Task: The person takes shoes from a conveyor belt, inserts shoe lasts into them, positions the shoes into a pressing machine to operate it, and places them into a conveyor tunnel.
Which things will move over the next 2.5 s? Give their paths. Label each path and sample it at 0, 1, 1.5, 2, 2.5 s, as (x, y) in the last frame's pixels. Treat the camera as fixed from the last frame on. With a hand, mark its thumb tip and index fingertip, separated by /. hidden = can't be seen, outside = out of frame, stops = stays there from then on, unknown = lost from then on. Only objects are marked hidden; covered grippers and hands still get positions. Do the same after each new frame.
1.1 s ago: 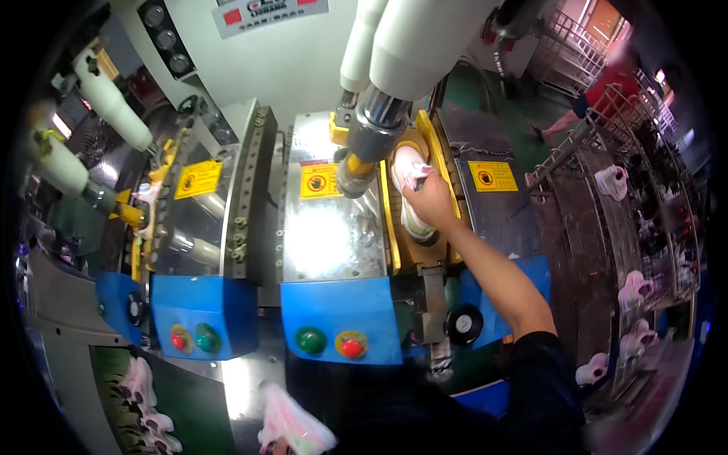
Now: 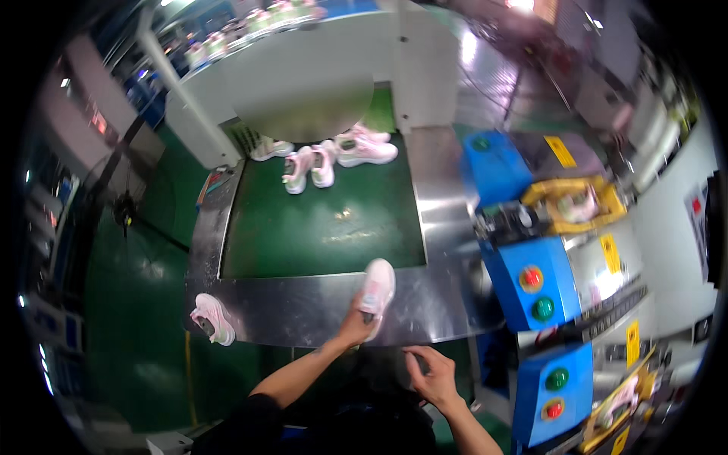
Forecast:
pink and white sneaker: (377, 296) (367, 279) (367, 279) (367, 279) hidden
pink and white sneaker: (323, 164) (319, 174) (299, 169) (557, 363) (601, 275)
pink and white sneaker: (576, 207) (576, 207) (576, 207) (576, 207) (593, 233)
left hand: (377, 312)/(361, 286) (265, 249)/(259, 238) (300, 237)/(333, 221) (509, 267)/(508, 239) (595, 218)/(597, 211)
right hand: (411, 349)/(410, 341) (336, 191)/(349, 189) (314, 269)/(343, 238) (483, 389)/(500, 374) (539, 350)/(538, 357)

